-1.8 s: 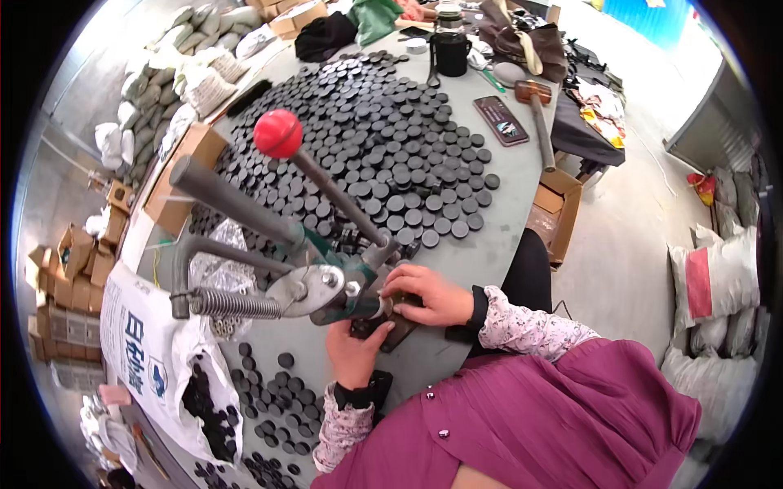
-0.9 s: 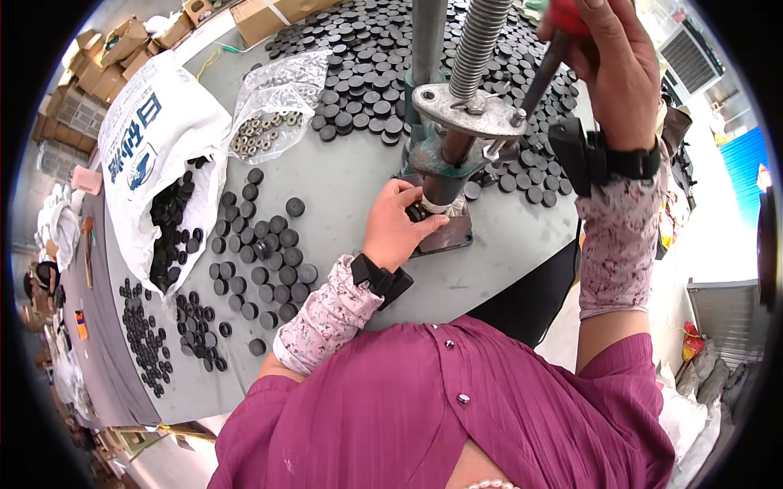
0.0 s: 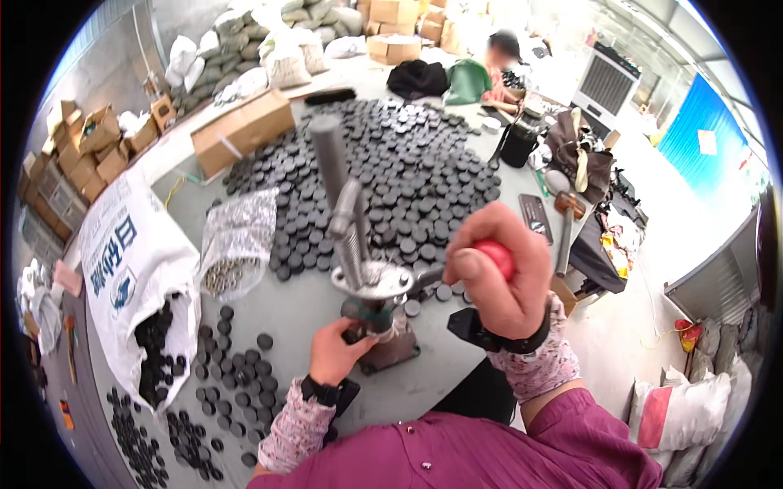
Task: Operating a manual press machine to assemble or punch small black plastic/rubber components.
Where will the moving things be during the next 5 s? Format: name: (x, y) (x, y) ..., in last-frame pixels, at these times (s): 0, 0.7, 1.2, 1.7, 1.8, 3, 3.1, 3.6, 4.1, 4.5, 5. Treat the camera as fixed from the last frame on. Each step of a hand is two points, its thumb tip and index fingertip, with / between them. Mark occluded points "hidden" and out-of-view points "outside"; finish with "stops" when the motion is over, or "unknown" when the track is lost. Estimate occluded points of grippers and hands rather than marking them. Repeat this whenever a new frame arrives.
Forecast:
press lever with red ball knob: (462, 265) (466, 255) (486, 313) (467, 345) (459, 335) (469, 347) (457, 342) (433, 250) (465, 340) (453, 233) (417, 191)
black plastic disc: hidden hidden hidden hidden hidden hidden hidden hidden hidden (254, 355) (353, 344)
left hand: (374, 341)/(362, 325) (371, 338)/(369, 325) (389, 333)/(379, 319) (312, 343)/(298, 317) (267, 353)/(255, 335) (265, 348)/(249, 330) (258, 363)/(241, 349) (375, 347)/(354, 318) (284, 354)/(260, 331) (261, 362)/(248, 348) (370, 347)/(361, 330)
right hand: (448, 259)/(460, 249) (429, 249)/(448, 234) (471, 364)/(488, 320) (472, 418)/(485, 394) (470, 411)/(482, 373) (475, 428)/(486, 404) (469, 424)/(478, 400) (471, 174)/(441, 180) (476, 420)/(489, 395) (428, 232)/(435, 208) (389, 183)/(404, 172)

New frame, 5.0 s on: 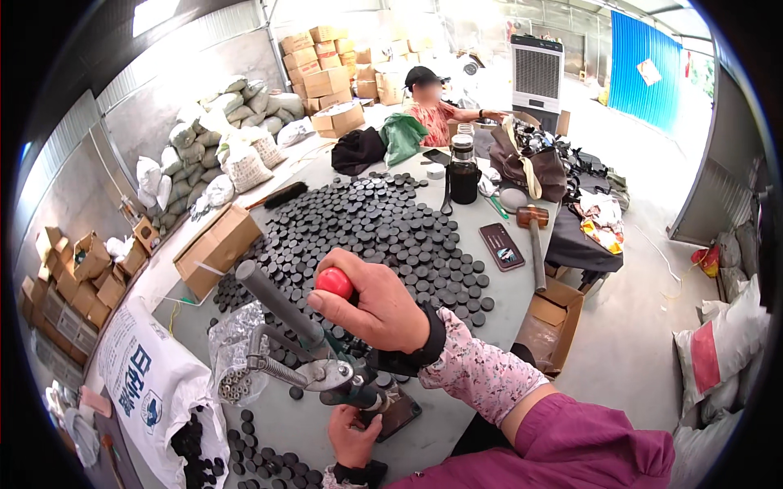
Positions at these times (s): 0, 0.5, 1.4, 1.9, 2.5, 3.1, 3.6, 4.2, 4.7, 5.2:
press lever with red ball knob: (339, 297) (385, 372) (365, 354) (384, 372) (412, 388) (428, 398) (394, 359) (386, 362) (387, 360) (396, 374)
black plastic disc: outside outside outside outside outside outside (358, 484) (343, 480) (370, 431) (373, 411)
left hand: (378, 418)/(366, 405) (372, 413)/(348, 393) outside/(362, 486) (378, 431)/(366, 418) (388, 409)/(371, 401) outside outside/(361, 480) (338, 476)/(321, 453) (382, 438)/(365, 427) (389, 409)/(375, 402)
right hand: (311, 301)/(327, 282) (369, 399)/(367, 363) (344, 379)/(357, 342) (357, 400)/(367, 357) (409, 453)/(410, 395) (445, 453)/(443, 427) (368, 397)/(376, 339) (384, 377)/(394, 323) (379, 379)/(385, 319) (434, 415)/(409, 356)

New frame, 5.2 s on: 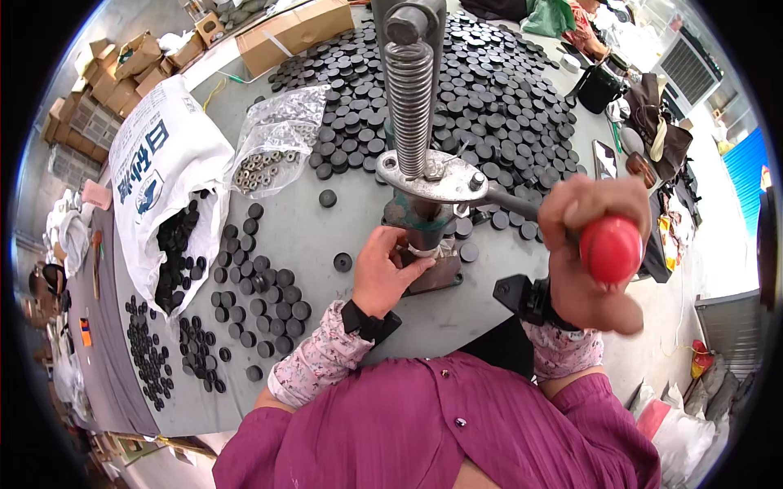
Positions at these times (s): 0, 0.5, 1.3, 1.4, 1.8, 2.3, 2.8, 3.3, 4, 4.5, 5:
press lever with red ball knob: (551, 220) (518, 273) (548, 234) (527, 250) (516, 276) (507, 118) (504, 96) (546, 236) (556, 189) (546, 267) (490, 278)
black plastic disc: hidden (289, 294) (400, 255) (397, 259) hidden hidden hidden hidden hidden hidden hidden
black plastic disc: hidden hidden hidden hidden (291, 309) (289, 297) (409, 262) hidden hidden hidden hidden
black plastic disc: hidden hidden hidden hidden hidden hidden hidden hidden (312, 304) (389, 256) hidden
left hand: (426, 262)/(414, 246) (299, 297)/(281, 273) (425, 260)/(412, 241) (420, 266)/(406, 239) (307, 329)/(291, 295) (302, 302)/(286, 282) (415, 273)/(408, 247) (391, 273)/(377, 238) (320, 319)/(312, 297) (413, 263)/(404, 244) (326, 288)/(318, 260)
right hand: (586, 310)/(569, 207) (531, 403)/(532, 340) (640, 304)/(564, 230) (581, 382)/(550, 284) (523, 401)/(526, 341) outside/(496, 48) outside/(488, 45) (600, 345)/(563, 270) (540, 201)/(539, 192) (534, 320)/(522, 264) (493, 373)/(489, 339)

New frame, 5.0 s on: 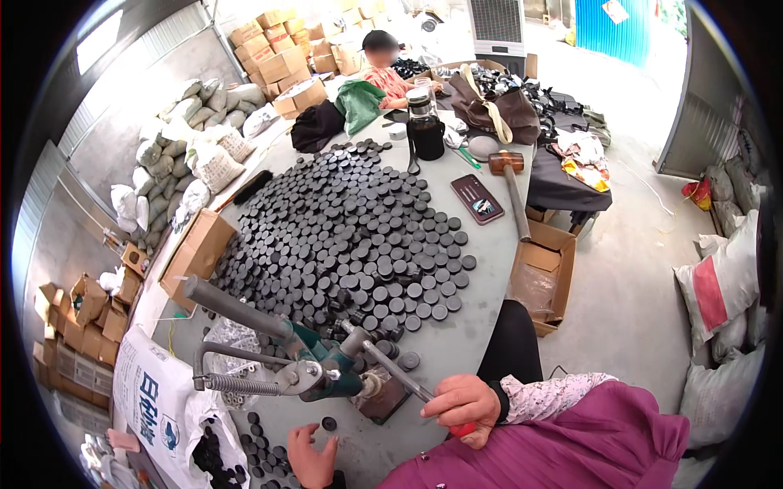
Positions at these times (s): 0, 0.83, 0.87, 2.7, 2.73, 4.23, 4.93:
press lever with red ball knob: (410, 384) (296, 315) (298, 314) (304, 317) (304, 317) (406, 385) (309, 334)
left hand: (334, 444)/(315, 429) (316, 483)/(297, 475) (316, 483)/(298, 477) (345, 486)/(328, 473) (348, 479)/(331, 466) (377, 397)/(354, 383) (332, 483)/(308, 473)
right hand: (461, 441)/(440, 423) (260, 312)/(294, 324) (260, 312)/(295, 323) (274, 324)/(308, 330) (269, 317)/(306, 327) (458, 447)/(432, 421) (270, 344)/(272, 333)

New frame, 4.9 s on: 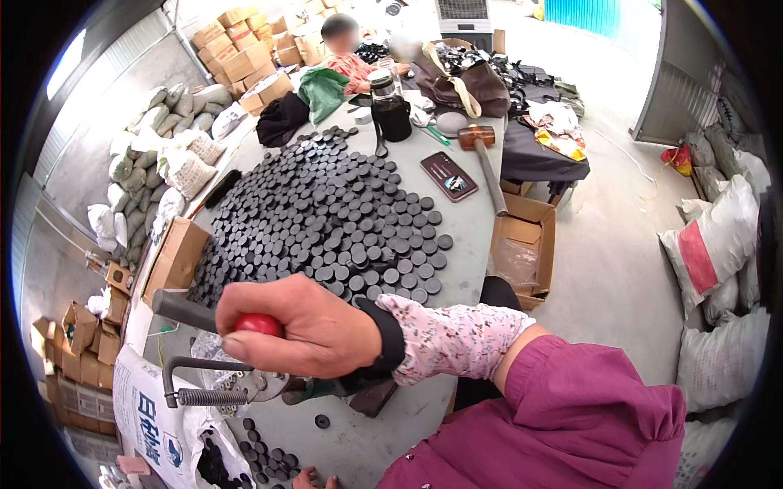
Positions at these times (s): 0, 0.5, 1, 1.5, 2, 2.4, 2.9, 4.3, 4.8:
press lever with red ball knob: (275, 336) (279, 317) (272, 312) (263, 324) (278, 317) (326, 282) (433, 342) (342, 233) (367, 252)
black plastic disc: hidden hidden hidden (343, 433) (347, 400) (350, 389) hidden hidden hidden
left hand: (335, 481)/(310, 473) outside/(313, 485) (325, 486)/(314, 480) (357, 432)/(343, 424) (363, 391)/(345, 383) (366, 378)/(350, 374) (334, 431)/(312, 419) (368, 379)/(350, 374) (371, 386)/(345, 380)
right hand: (236, 351)/(240, 339) (227, 328)/(234, 323) (226, 325)/(233, 321) (223, 327)/(230, 319) (227, 329)/(232, 323) (225, 293)/(225, 302) (461, 434)/(445, 414) (212, 258)/(242, 290) (257, 306)/(270, 313)

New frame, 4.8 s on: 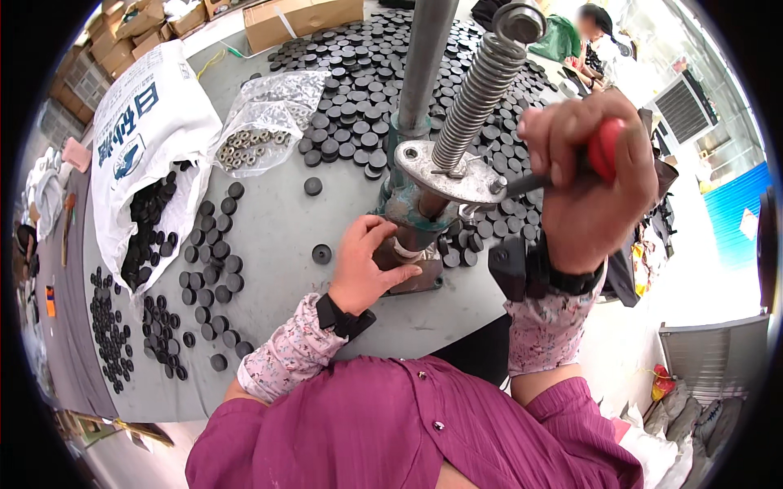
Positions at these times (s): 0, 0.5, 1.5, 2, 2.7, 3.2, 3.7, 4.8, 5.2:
press lever with red ball knob: (553, 175) (509, 284) (523, 277) (544, 266) (528, 100) (530, 100) (556, 126) stops
black plastic disc: hidden hidden hidden (232, 201) (392, 255) hidden hidden hidden hidden
left hand: (408, 266)/(392, 238) (244, 280)/(229, 256) (394, 266)/(382, 242) (241, 208)/(230, 188) (412, 263)/(403, 236) (408, 263)/(402, 229) (378, 211)/(374, 211) (357, 195)/(354, 197) (384, 173)/(380, 175)
right hand: (641, 138)/(579, 136) (493, 365)/(516, 352) (519, 402)/(548, 342) (630, 338)/(569, 309) (561, 4)/(528, 45) (553, 5)/(517, 35) (445, 289)/(441, 258) (424, 270)/(415, 245) (420, 253)/(410, 240)

